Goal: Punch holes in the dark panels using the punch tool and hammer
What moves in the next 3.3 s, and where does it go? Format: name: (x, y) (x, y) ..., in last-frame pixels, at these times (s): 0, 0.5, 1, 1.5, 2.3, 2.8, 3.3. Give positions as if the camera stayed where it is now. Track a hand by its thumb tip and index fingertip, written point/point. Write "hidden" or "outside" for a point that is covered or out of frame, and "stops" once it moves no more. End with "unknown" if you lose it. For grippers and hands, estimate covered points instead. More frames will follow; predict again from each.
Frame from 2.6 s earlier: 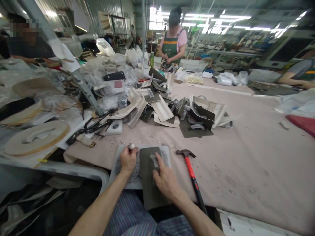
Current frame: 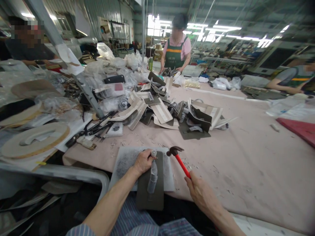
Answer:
red and black claw hammer: (185, 170) (193, 177) (193, 177) (193, 177) (193, 177) (192, 175) (190, 156)
metal punch tool: (154, 155) (149, 152) (153, 148) (138, 146) (146, 150) (148, 151) (152, 154)
dark panel with wrapped handle: (151, 181) (152, 180) (142, 185) (153, 183) (152, 180) stops
left hand: (154, 156)/(155, 157) (155, 153)/(152, 154) (156, 148)/(152, 149) (143, 149)/(141, 149) (151, 152)/(150, 152) (152, 154)/(151, 154) (152, 156)/(153, 156)
right hand: (188, 178)/(189, 182) (156, 174)/(150, 171) (147, 180)/(145, 175) (157, 170)/(156, 161) (148, 170)/(154, 159) (192, 177)/(193, 176) (185, 160)/(185, 166)

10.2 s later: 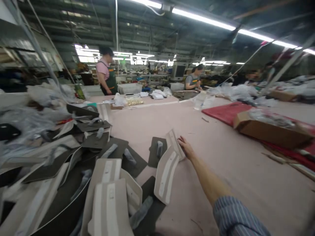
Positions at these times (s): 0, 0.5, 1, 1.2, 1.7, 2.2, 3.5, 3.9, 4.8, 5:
dark panel with wrapped handle: (158, 151) (121, 158) (137, 163) stops
right hand: (179, 140)/(180, 137) (111, 165)/(110, 156) (149, 176)/(149, 167) (163, 225)/(162, 208) outside outside unknown

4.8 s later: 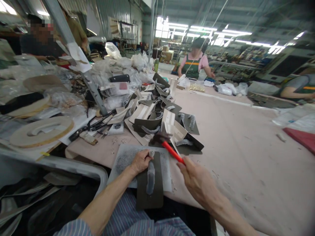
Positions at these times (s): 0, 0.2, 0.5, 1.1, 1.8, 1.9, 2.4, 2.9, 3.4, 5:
red and black claw hammer: (178, 157) (225, 145) (182, 167) (191, 180) (191, 180) (191, 180) (191, 180) (184, 165) (188, 147) (192, 183)
metal punch tool: (151, 155) (151, 153) (152, 153) (147, 149) (146, 149) (147, 149) (148, 149) (151, 152) (152, 153) (141, 146)
left hand: (151, 156)/(152, 158) (151, 156)/(152, 157) (151, 156)/(153, 157) (150, 150)/(149, 151) (150, 151)/(150, 150) (150, 152)/(150, 150) (151, 153)/(151, 153) (151, 155)/(152, 155) (151, 155)/(153, 155) (146, 147)/(144, 150)
right hand: (181, 162)/(184, 168) (197, 158)/(194, 162) (183, 176)/(185, 182) (150, 181)/(148, 178) (149, 167)/(153, 162) (149, 168)/(153, 162) (192, 185)/(195, 188) (180, 170)/(180, 177) (184, 152)/(184, 157) (146, 149)/(146, 145)

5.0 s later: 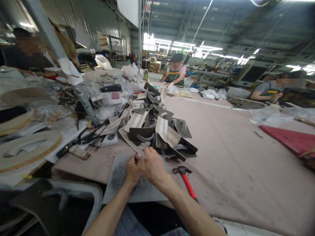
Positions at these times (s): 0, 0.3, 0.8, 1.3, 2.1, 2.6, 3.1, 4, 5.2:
red and black claw hammer: (190, 189) (190, 189) (190, 189) (190, 189) (189, 189) (172, 166) (177, 165) (191, 189) (191, 189)
metal punch tool: (137, 157) (139, 157) (131, 159) (146, 158) (151, 161) (151, 163) (151, 162) (137, 157) (140, 158)
dark panel with wrapped handle: hidden (177, 150) (152, 189) (151, 191) (152, 191) (152, 191) (152, 191) (153, 193) (147, 192)
left hand: (142, 158)/(140, 161) (142, 158)/(141, 161) (136, 157)/(136, 159) (151, 161)/(150, 159) (152, 165)/(153, 165) (151, 166)/(153, 167) (151, 166)/(154, 165) (143, 158)/(142, 158) (145, 160)/(145, 159)
right hand: (142, 160)/(142, 155) (173, 157)/(169, 157) (152, 174)/(153, 179) (152, 179)/(151, 174) (188, 194)/(190, 199) (172, 167)/(177, 172) (177, 172)/(179, 178) (161, 178)/(157, 170) (156, 183)/(159, 178)

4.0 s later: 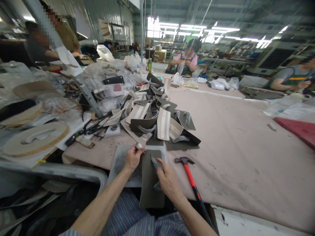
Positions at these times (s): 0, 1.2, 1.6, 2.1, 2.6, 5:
red and black claw hammer: (190, 178) (190, 178) (191, 176) (179, 155) (192, 133) (183, 170)
metal punch tool: (138, 147) (141, 147) (144, 149) (146, 152) (146, 153) (135, 150)
dark panel with wrapped handle: (153, 179) (147, 178) (147, 178) (147, 178) (147, 178) (158, 157)
left hand: (143, 147)/(143, 148) (145, 149)/(146, 148) (147, 151)/(147, 150) (147, 155)/(148, 155) (147, 155)/(149, 155) (138, 152)/(138, 153)
right hand: (160, 166)/(157, 159) (156, 170)/(159, 167) (190, 177)/(193, 178) (175, 159)/(174, 165) (173, 145)/(173, 150) (145, 153)/(147, 148)

